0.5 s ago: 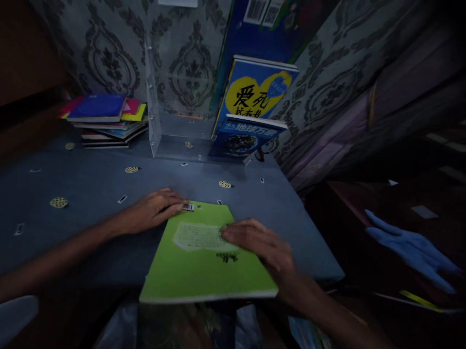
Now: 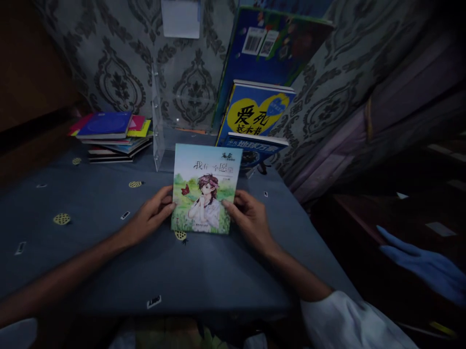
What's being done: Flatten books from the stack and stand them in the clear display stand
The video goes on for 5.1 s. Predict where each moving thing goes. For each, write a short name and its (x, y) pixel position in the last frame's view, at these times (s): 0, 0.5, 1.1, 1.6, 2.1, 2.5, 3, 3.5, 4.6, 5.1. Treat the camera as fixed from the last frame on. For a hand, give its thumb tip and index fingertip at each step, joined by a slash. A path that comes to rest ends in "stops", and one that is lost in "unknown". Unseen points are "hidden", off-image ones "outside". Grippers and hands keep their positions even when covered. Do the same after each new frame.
green paperback with illustrated girl on cover: (205, 190) (200, 214) stops
left hand: (178, 203)/(183, 189) (176, 207)/(179, 197) (189, 192)/(193, 184) (213, 193)/(220, 186) (214, 196)/(222, 189) (215, 217)/(222, 207) (213, 264)/(228, 251) (211, 236)/(220, 225) (166, 229)/(180, 214) (154, 272)/(177, 258)
right hand: (224, 201)/(222, 198) (219, 216)/(214, 206) (212, 197)/(207, 185) (220, 193)/(216, 177) (224, 199)/(213, 185) (228, 219)/(215, 202) (236, 273)/(221, 243) (225, 244)/(212, 223) (181, 237)/(170, 225) (196, 269)/(180, 256)

